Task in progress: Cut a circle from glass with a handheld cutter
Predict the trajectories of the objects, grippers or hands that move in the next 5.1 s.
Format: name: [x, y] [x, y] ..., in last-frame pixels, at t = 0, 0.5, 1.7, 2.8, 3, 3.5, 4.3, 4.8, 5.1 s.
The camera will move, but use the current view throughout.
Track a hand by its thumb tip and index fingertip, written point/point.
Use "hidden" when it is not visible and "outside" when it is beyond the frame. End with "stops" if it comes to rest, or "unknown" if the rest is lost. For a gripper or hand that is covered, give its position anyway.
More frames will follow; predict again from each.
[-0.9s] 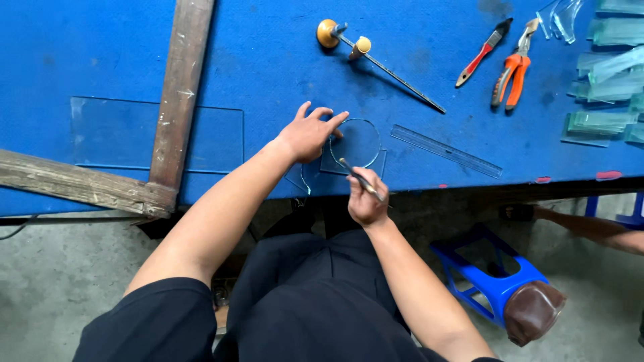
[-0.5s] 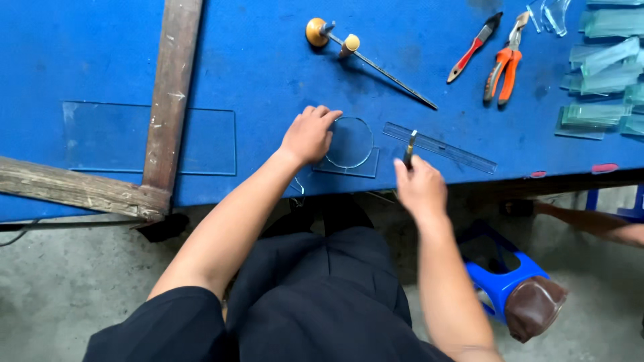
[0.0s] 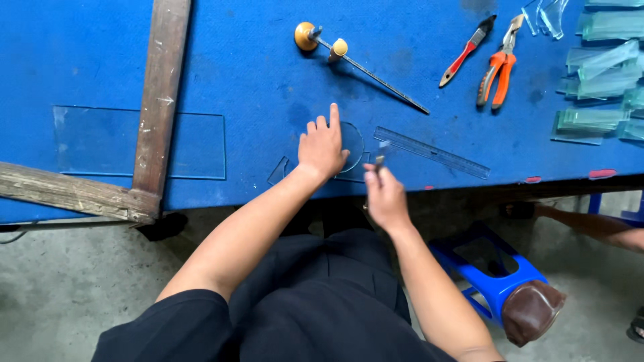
pen-style glass cutter: [379, 161] [409, 165] [437, 144] stops
round glass disc: [342, 147] [343, 146] [305, 103] stops
curved glass offcuts: [350, 176] [350, 176] [350, 176] [315, 161] [317, 164] [309, 163] [328, 171] [341, 179] [345, 186]
left hand: [347, 153]/[331, 107] [349, 163]/[342, 91] [285, 179]/[271, 173] [315, 169]/[305, 161] [318, 162]/[308, 157] [289, 161]/[282, 152] [312, 163]/[303, 150] [325, 184]/[331, 152] [321, 181]/[326, 160]
right hand: [372, 173]/[365, 172] [403, 174]/[410, 182] [351, 184]/[349, 168] [312, 195]/[315, 166] [322, 173]/[318, 160] [313, 182]/[314, 152] [334, 185]/[340, 163] [349, 195]/[355, 177] [350, 195]/[356, 186]

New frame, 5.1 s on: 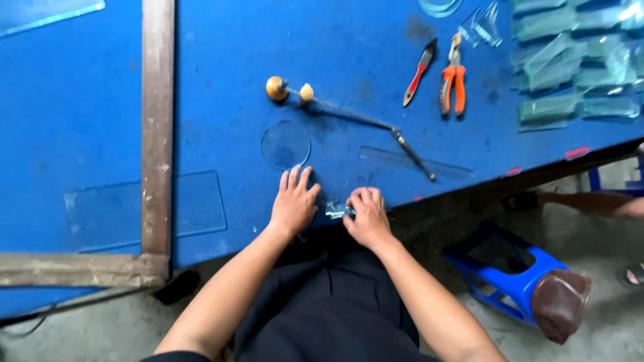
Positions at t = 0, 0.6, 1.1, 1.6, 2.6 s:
curved glass offcuts: [338, 209] [389, 179] [480, 31] [514, 9] [514, 9]
small glass shard: hidden [319, 194] [323, 173] hidden hidden
left hand: [315, 210]/[316, 189] [310, 207]/[311, 188] [326, 182]/[323, 171] [485, 37]/[497, 18] [280, 135]/[274, 115]
right hand: [346, 217]/[349, 208] [392, 186]/[393, 181] [485, 33]/[491, 36] [502, 119]/[509, 104] [336, 142]/[338, 120]

